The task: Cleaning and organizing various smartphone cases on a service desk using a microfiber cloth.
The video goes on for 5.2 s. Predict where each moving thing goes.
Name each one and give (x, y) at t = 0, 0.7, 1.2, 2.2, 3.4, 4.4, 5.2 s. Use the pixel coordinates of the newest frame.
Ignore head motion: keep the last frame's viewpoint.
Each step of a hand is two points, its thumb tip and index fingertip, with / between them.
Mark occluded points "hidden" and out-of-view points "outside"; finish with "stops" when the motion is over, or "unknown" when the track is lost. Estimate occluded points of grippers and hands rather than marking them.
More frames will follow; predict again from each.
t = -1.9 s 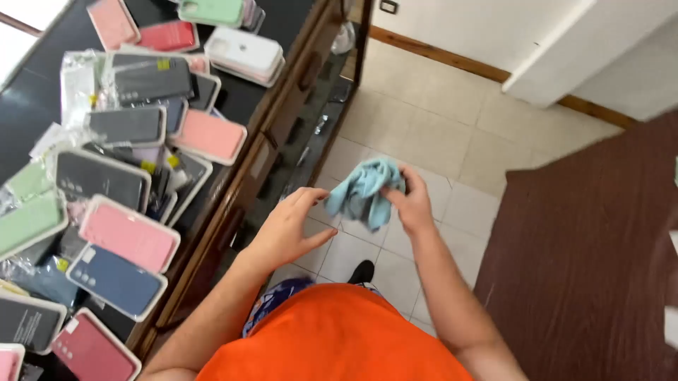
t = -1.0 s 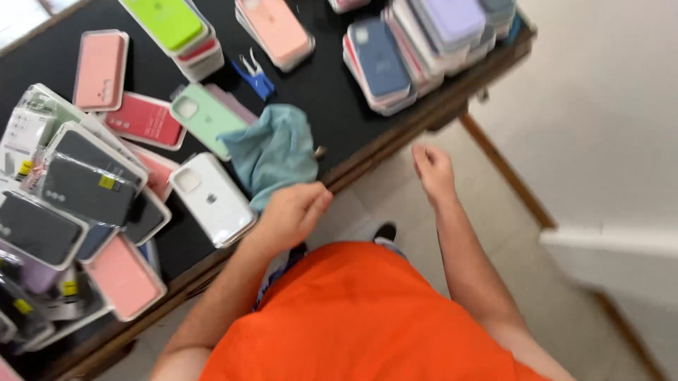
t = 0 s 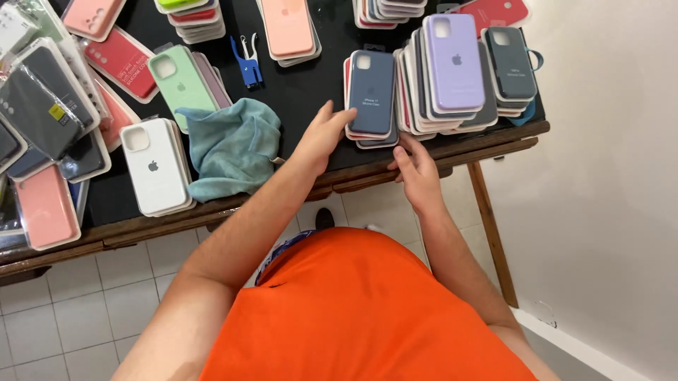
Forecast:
light blue microfiber cloth: (233, 148) (233, 148) (233, 148) (308, 131) outside (297, 3) (390, 152)
slate blue phone case: (372, 93) (365, 97) (358, 89) (168, 159) (254, 86) (238, 75) (261, 110)
left hand: (355, 108)/(331, 103) (367, 118)/(351, 111) (346, 111)/(330, 104) (149, 170)/(214, 124) (281, 66)/(333, 89) (270, 76)/(311, 124) (282, 123)/(286, 112)
right hand: (399, 148)/(402, 135) (397, 149)/(400, 137) (385, 155)/(402, 136) (327, 129)/(329, 110) (280, 112)/(279, 34) (289, 100)/(282, 40) (419, 150)/(401, 141)

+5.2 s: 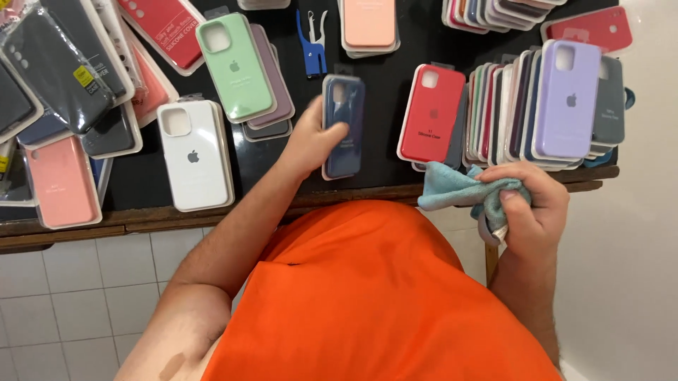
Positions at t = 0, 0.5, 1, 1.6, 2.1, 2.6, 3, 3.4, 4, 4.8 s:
light blue microfiber cloth: (474, 194) (483, 196) (519, 149) (418, 61) (402, 98) (443, 45) (349, 160) (418, 172) (448, 191) (520, 90)
red phone case: (432, 114) (433, 116) (404, 126) (390, 187) (396, 38) (385, 171) (369, 82) (346, 114) (353, 120) (353, 120)
slate blue phone case: (460, 132) (460, 132) (460, 132) (460, 132) (460, 132) (460, 132) (460, 132) (460, 132) (460, 132) (411, 130)
left hand: (342, 125)/(345, 111) (436, 111)/(409, 66) (395, 137)/(429, 101) (387, 84)/(433, 91) (324, 36)/outside (370, 89)/(415, 91) (303, 26)/(399, 14) (345, 90)/(334, 65) (377, 93)/(377, 71) (389, 113)/(450, 80)
right hand: (505, 196)/(484, 181) (517, 207)/(496, 186) (562, 173)/(567, 130) (394, 144)/(434, 73) (346, 195)/(355, 140) (388, 149)/(410, 71) (385, 211)/(361, 200) (459, 194)/(439, 183) (497, 215)/(476, 203) (497, 179)/(518, 134)

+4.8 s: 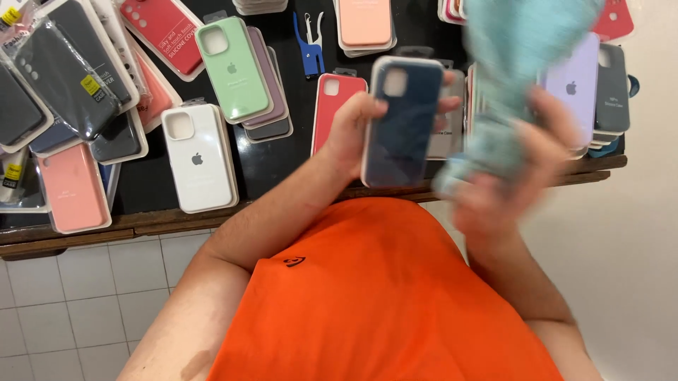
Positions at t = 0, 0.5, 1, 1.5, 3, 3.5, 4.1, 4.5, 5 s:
light blue microfiber cloth: (509, 79) (420, 62) (432, 72) (423, 67) (584, 165) (573, 126) (436, 57) (403, 63) (394, 61)
slate blue phone case: (403, 123) (395, 99) (380, 56) (390, 199) (352, 105) stops
gray phone case: (449, 122) (449, 122) (449, 122) hidden (443, 114) (439, 113) (415, 100) (397, 90) (361, 71)
left hand: (385, 110)/(444, 75) (387, 65)/(413, 100) (332, 32)/(425, 20) (382, 84)/(432, 94) (455, 112)/(430, 62) (435, 104)/(419, 94) (380, 54)/(435, 83) (329, 35)/(431, 44) (336, 13)/(395, 13)
right hand: (491, 169)/(510, 123) (394, 152)/(440, 52) (359, 203)/(381, 134) (404, 153)/(430, 60) (662, 201)/(615, 169) (612, 177)/(642, 124) (390, 168)/(419, 84) (362, 185)/(368, 110) (375, 174)/(380, 93)

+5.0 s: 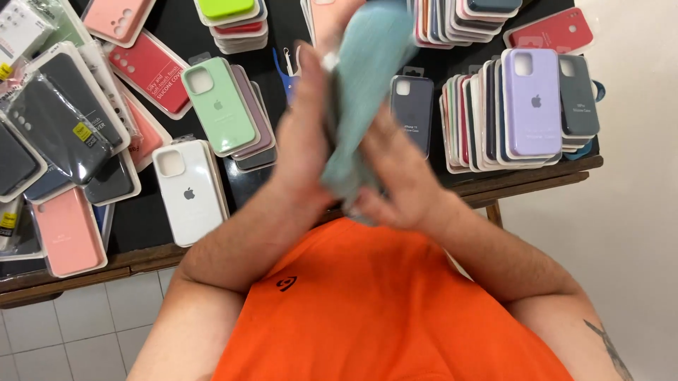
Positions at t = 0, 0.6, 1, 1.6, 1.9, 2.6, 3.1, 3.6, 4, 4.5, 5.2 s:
light blue microfiber cloth: (366, 90) (347, 98) (415, 202) (419, 204) (425, 211) (439, 203) (444, 200) (427, 117) (428, 139) (497, 91) (457, 103)
gray phone case: (332, 106) (320, 118) (318, 135) (338, 154) (323, 135) stops
navy blue phone case: (412, 111) (412, 111) (412, 111) (412, 111) (415, 119) (399, 127) (431, 88) (415, 84) (404, 90) (412, 217) (403, 144)
left hand: (304, 57)/(361, 49) (302, 51)/(366, 55) (310, 108)/(330, 73) (347, 97)/(350, 85) (437, 120)/(407, 63) (420, 146)/(398, 85) (431, 112)/(424, 39) (384, 72)/(440, 88) (356, 71)/(437, 63) (390, 153)/(446, 185) (386, 124)/(413, 151)
right hand: (358, 196)/(356, 120) (368, 167)/(347, 125) (445, 188)/(423, 193) (450, 195)/(426, 194) (455, 202)/(427, 201) (472, 200)/(444, 194) (479, 200)/(453, 191) (381, 191)/(394, 136) (364, 209)/(380, 155) (421, 191)/(421, 137) (401, 187)/(415, 128)

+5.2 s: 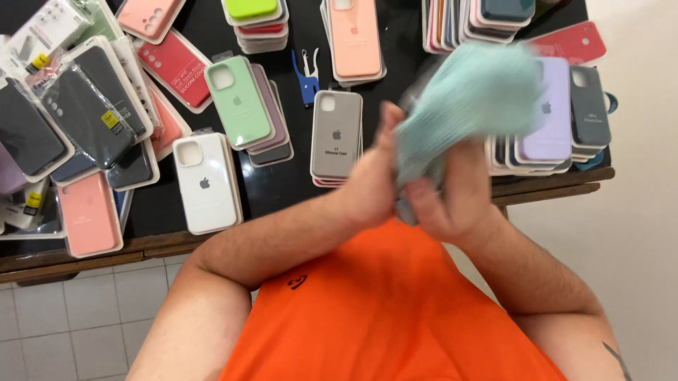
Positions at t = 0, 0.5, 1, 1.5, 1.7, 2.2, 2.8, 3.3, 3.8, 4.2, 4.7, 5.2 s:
light blue microfiber cloth: (466, 106) (466, 119) (414, 157) (419, 133) (428, 142) (428, 142) (428, 142) (428, 142) (428, 142) (428, 142) hidden hidden
navy blue phone case: (411, 138) (416, 77) (375, 95) (341, 137) (342, 137) (348, 144) (357, 154) (364, 186) (349, 265) (283, 349) outside outside
left hand: (395, 117)/(421, 150) (373, 109)/(422, 161) (368, 63)/(395, 32) (336, 103)/(339, 86) (333, 108)/(319, 76) (326, 139)/(299, 106) (339, 153)/(310, 133) (358, 186)/(343, 161) (324, 275)/(302, 245) (243, 375)/(228, 338) outside outside
right hand: (407, 183)/(424, 126) (378, 206)/(394, 162) (412, 195)/(406, 174) (418, 171)/(416, 150) (362, 162)/(364, 138) (356, 153)/(376, 118) (369, 161)/(381, 124) (382, 188)/(383, 151) (367, 267)/(350, 222) (313, 331)/(275, 285) outside outside

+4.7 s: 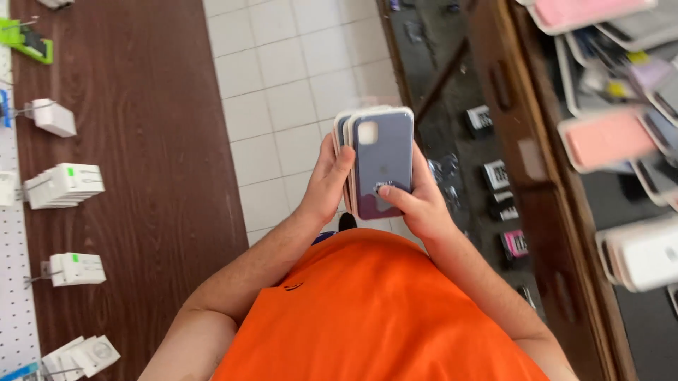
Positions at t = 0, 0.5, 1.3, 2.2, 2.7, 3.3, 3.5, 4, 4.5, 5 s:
navy blue phone case: (382, 164) (305, 43) outside outside outside outside outside outside outside outside
left hand: (351, 147)/(336, 126) (293, 44)/(276, 34) outside outside outside outside outside outside outside outside
right hand: (380, 188)/(402, 129) (315, 53)/(315, 13) outside outside outside outside outside outside outside outside

